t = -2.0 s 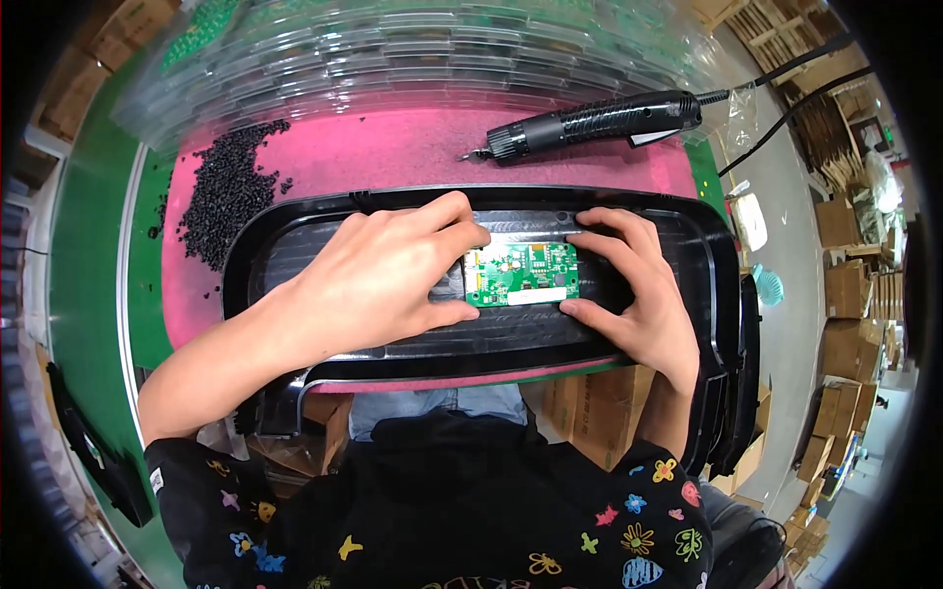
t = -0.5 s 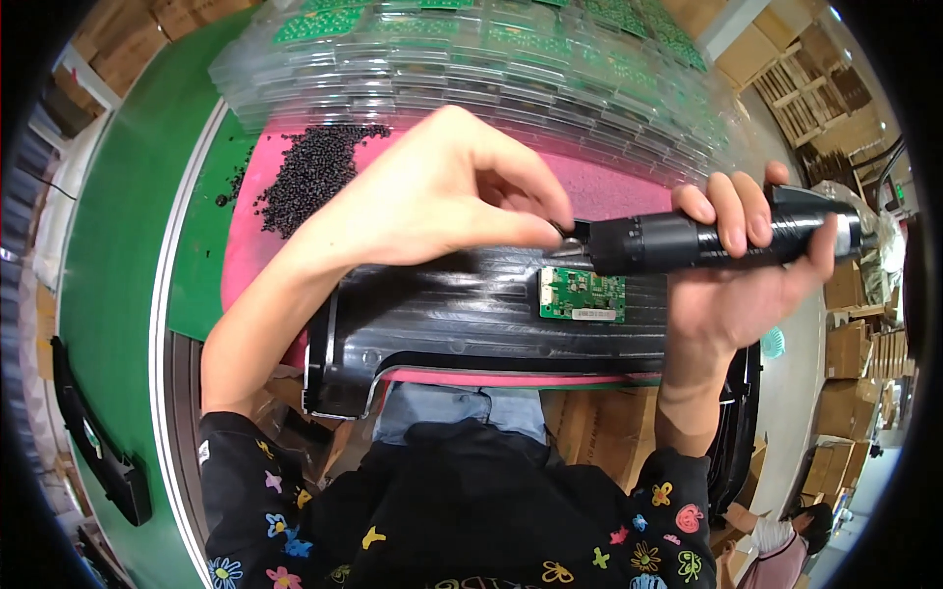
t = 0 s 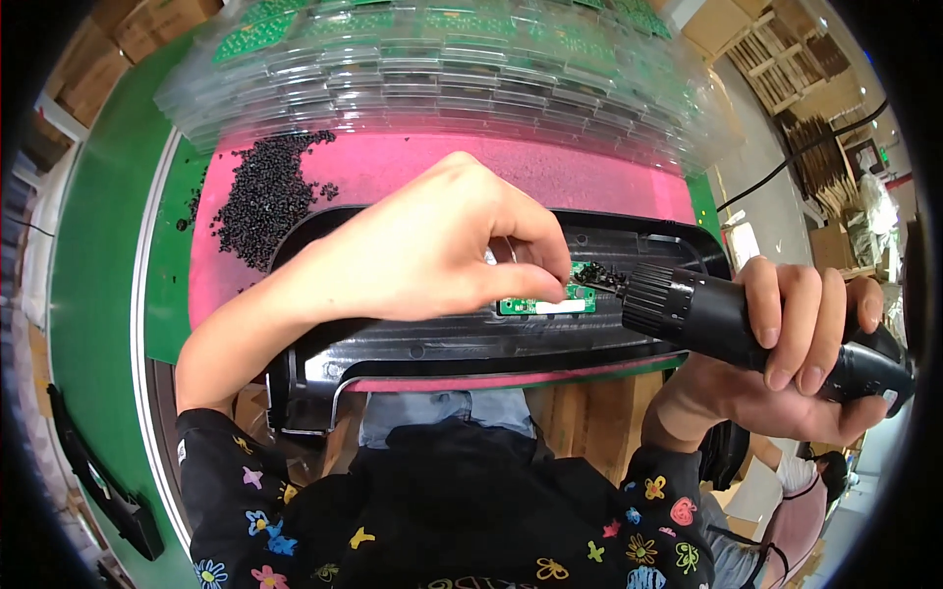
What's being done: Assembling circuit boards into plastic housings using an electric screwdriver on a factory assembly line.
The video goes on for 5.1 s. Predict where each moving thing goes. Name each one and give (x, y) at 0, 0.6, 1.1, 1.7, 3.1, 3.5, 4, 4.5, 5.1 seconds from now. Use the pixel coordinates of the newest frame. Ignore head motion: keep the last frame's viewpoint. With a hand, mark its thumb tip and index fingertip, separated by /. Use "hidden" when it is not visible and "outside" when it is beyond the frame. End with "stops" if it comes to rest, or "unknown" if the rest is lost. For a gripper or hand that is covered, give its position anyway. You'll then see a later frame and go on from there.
black electric screwdriver: (744, 327) (719, 303) (728, 248) (703, 221) (692, 307) (665, 253) (639, 186) (696, 312) (660, 308)
left hand: (539, 282)/(543, 268) (530, 273)/(544, 247) (507, 313)/(513, 290) (473, 311)/(492, 294) (521, 269)/(519, 254) (514, 200)/(496, 203) (491, 233)/(488, 217) (528, 282)/(532, 263) (515, 244)/(513, 233)
right hand: (868, 417)/(866, 314) (850, 404)/(827, 266) (799, 243)/(736, 195) (751, 206)/(693, 180) (818, 429)/(797, 296) (764, 264)/(667, 189) (625, 189)/(556, 159) (837, 420)/(817, 291) (736, 388)/(648, 263)

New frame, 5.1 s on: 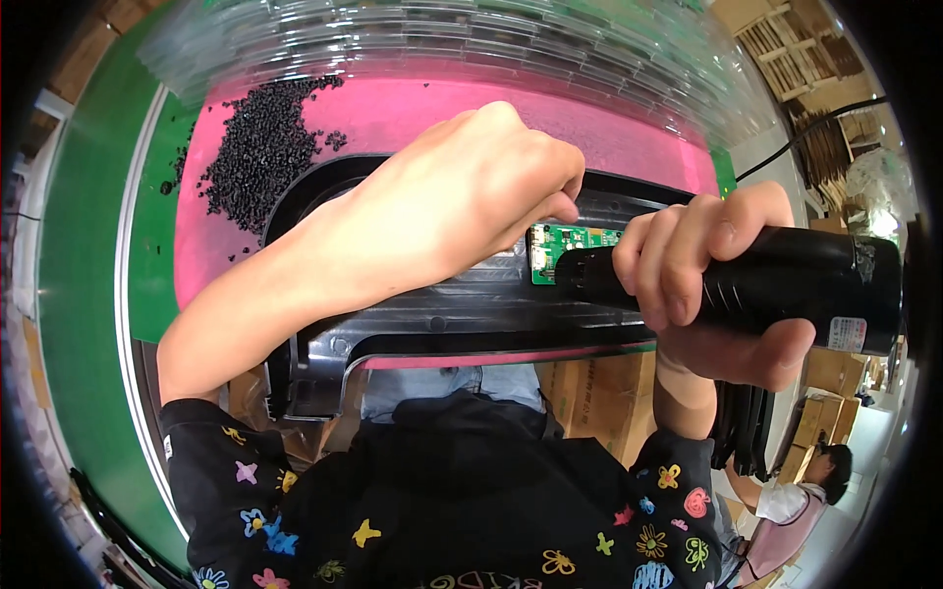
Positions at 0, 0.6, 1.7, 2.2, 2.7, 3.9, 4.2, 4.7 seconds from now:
black electric screwdriver: (722, 283) (727, 292) (763, 264) (743, 218) (664, 129) stops
black plastic housing: (501, 277) (501, 277) (501, 277) (501, 277) (554, 244) (41, 281) (62, 295) (56, 356)
green circuit board: (575, 252) (575, 252) (575, 252) (575, 252) (533, 239) (89, 309) (54, 320) (52, 375)
black plastic housing: hidden hidden hidden hidden hidden (847, 246) (625, 267) (537, 266)
left hand: (553, 201)/(552, 188) (541, 216)/(524, 193) (547, 176)/(574, 127) (545, 161)/(584, 99) (374, 169)/(376, 138) (52, 356)/(55, 327) (54, 335)/(55, 329) (416, 224)/(421, 154)
right hand: (816, 377)/(727, 231) (827, 420)/(757, 241) (835, 285)/(766, 221) (809, 164)/(774, 159) (822, 283)/(840, 278) (826, 342)/(841, 329) (680, 362)/(675, 342) (506, 44)/outside

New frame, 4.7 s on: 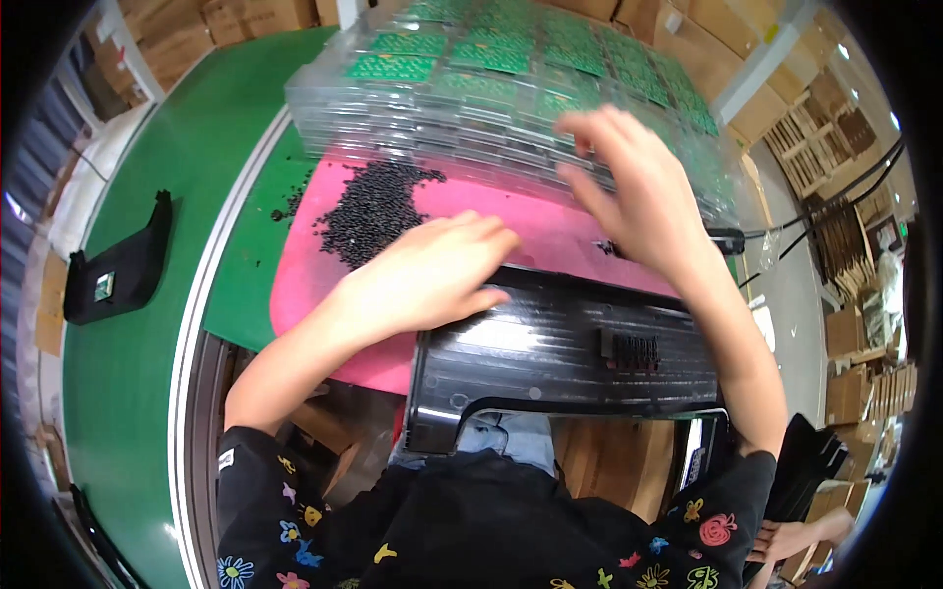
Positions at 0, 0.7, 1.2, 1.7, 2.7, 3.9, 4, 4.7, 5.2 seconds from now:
black electric screwdriver: (681, 243) (681, 243) (681, 243) (681, 243) (681, 243) (743, 350) (745, 360) (739, 389) (751, 339)
black plastic housing: (575, 342) (532, 341) (549, 355) stops
green circuit board: hidden (515, 22) (660, 236) (607, 347) stops
left hand: (496, 297)/(507, 247) (480, 271)/(477, 237) (579, 272)/(596, 197) (558, 364)/(576, 311) (560, 364)/(576, 302) (591, 341)/(607, 325) (594, 319)/(603, 308) (586, 358)/(596, 336) (577, 340)/(578, 329)
right hand: (578, 181)/(575, 137) (522, 44)/outside (713, 267)/(710, 191) (631, 380)/(643, 330) (704, 268)/(732, 233) (839, 377)/(789, 324) (834, 395)/(787, 336) (809, 467)/(800, 396) (825, 378)/(779, 308)

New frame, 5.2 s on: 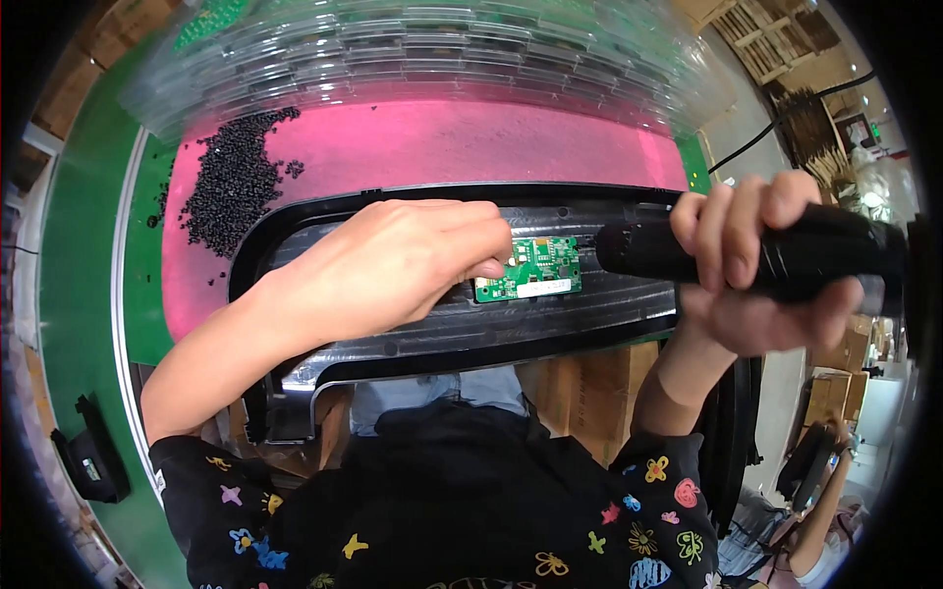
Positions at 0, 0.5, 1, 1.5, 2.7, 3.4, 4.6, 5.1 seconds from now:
black electric screwdriver: (744, 253) (720, 221) (702, 207) (671, 342) (615, 231) (608, 154) (578, 306) (501, 283)
left hand: (484, 272)/(480, 258) (470, 286)/(475, 269) (471, 278)/(474, 263) (489, 255)/(470, 265) (460, 235)/(437, 238) (451, 251)/(446, 240) (477, 200)/(455, 200) (469, 249)/(466, 229)
right hand: (860, 322)/(786, 202) (813, 224)/(723, 164) (797, 208)/(709, 159) (837, 475)/(822, 347) (814, 286)/(643, 158) (671, 123)/(564, 115) (758, 387)/(622, 236) (689, 454)/(575, 243)

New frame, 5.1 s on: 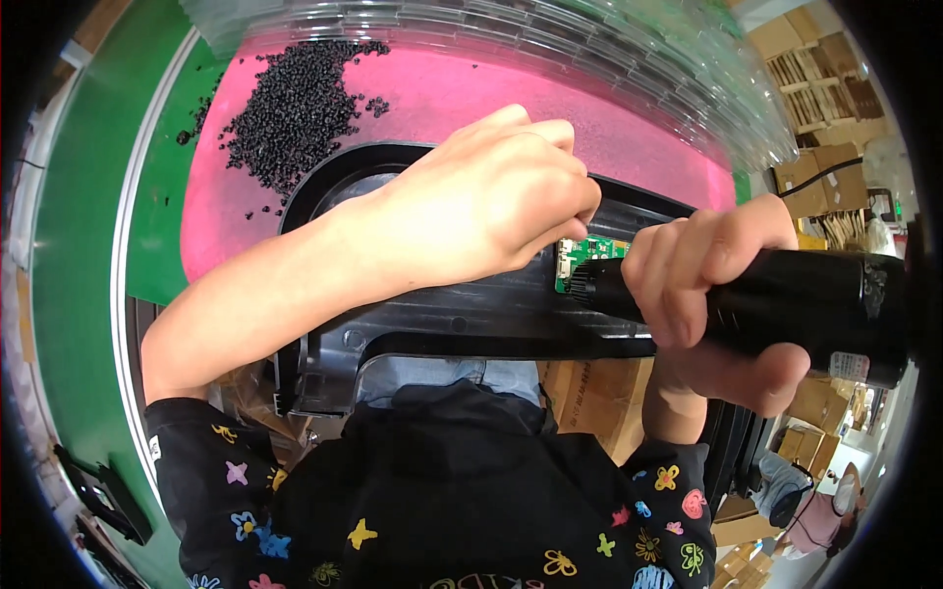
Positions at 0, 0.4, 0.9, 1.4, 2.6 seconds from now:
black electric screwdriver: (732, 302) (766, 331) (754, 341) (767, 301) (738, 212)
left hand: (562, 235)/(565, 215) (577, 271)/(590, 253) (573, 283)/(590, 257) (285, 217)/outside (172, 388)/(106, 367)
right hand: (801, 444)/(733, 271) (860, 465)/(862, 344) (846, 487)/(858, 356) (851, 355)/(807, 265) (822, 199)/(795, 185)

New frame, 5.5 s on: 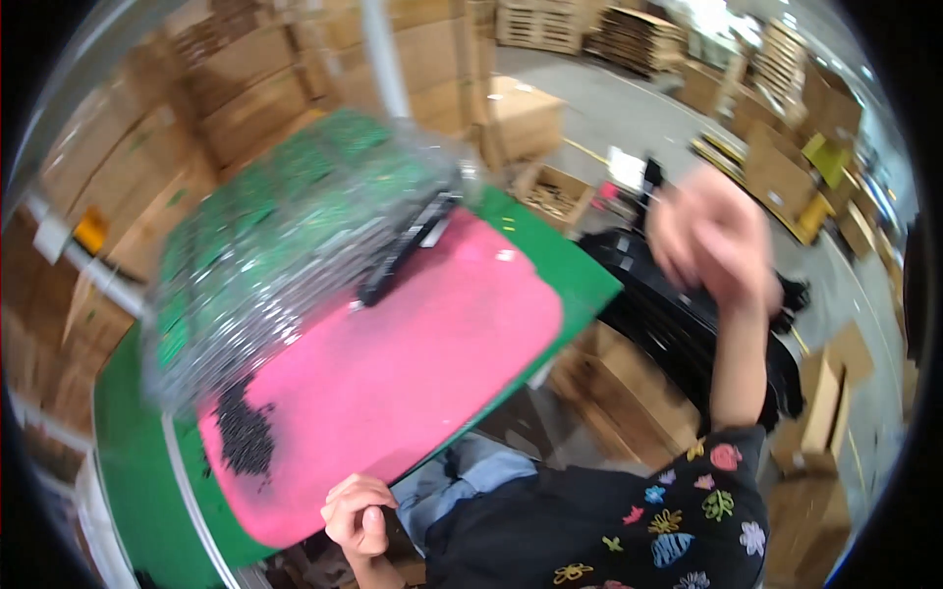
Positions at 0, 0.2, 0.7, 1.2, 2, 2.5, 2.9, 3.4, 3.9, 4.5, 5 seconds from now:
black electric screwdriver: (405, 247) (405, 247) (405, 247) (405, 247) (405, 247) (405, 247) (405, 247) (405, 247) (405, 247) (405, 247) (446, 228)
black plastic housing: hidden (731, 250) (727, 249) (751, 167) (434, 399) (438, 402) (421, 407) stops
green circuit board: hidden hidden hidden hidden hidden (338, 125) (259, 330) (383, 361) (411, 380) (401, 383) (401, 383)
left hand: (379, 502)/(384, 497) (407, 480)/(410, 481) (383, 474)/(397, 474) (386, 472)/(397, 472) (327, 517)/(312, 516) (310, 502)/(296, 517) (306, 436)/(237, 378) (374, 406)/(352, 361) (395, 421)/(377, 384) (374, 413)/(351, 379) (274, 426)/(266, 403)
right hand: (705, 235)/(691, 224) (697, 223)/(704, 189) (725, 244)/(735, 236) (751, 183)/(758, 172) (351, 253)/(329, 233) (357, 143)/(316, 125) (275, 354)/(246, 241) (432, 354)/(406, 303) (462, 371)/(434, 337) (464, 369)/(425, 324) (463, 202)/(458, 173)

